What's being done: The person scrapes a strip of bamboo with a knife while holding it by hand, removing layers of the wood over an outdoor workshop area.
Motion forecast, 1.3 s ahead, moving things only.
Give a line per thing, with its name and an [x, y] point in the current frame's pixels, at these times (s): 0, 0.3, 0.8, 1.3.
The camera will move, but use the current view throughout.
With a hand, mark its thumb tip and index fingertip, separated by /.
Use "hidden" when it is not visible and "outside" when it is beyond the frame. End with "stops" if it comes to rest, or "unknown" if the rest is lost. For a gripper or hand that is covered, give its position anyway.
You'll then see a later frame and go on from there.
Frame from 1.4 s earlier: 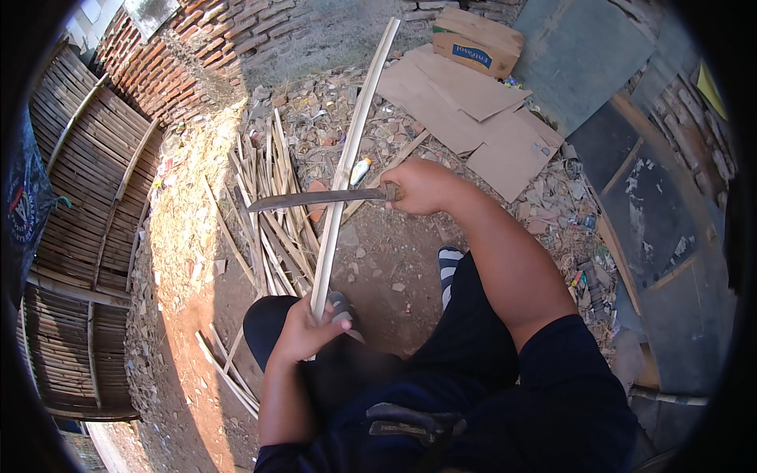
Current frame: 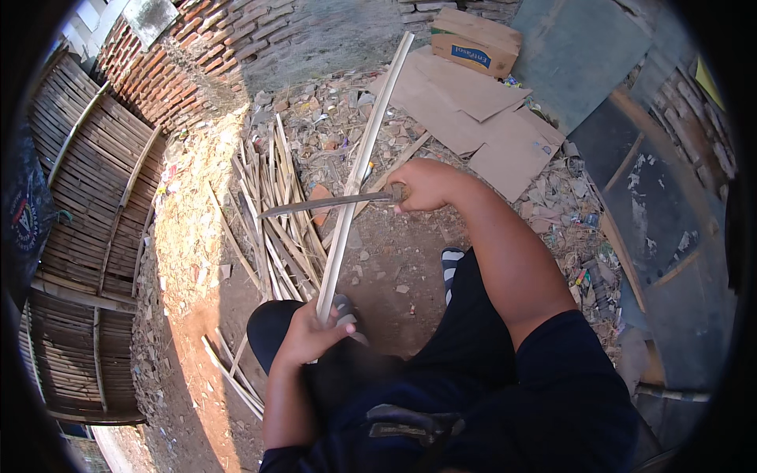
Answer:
long dark-bladed knife: [337, 201] [373, 127] [388, 112] [385, 113]
right hand: [401, 213]/[390, 186] [417, 169]/[418, 144] [422, 160]/[428, 139] [421, 163]/[426, 142]

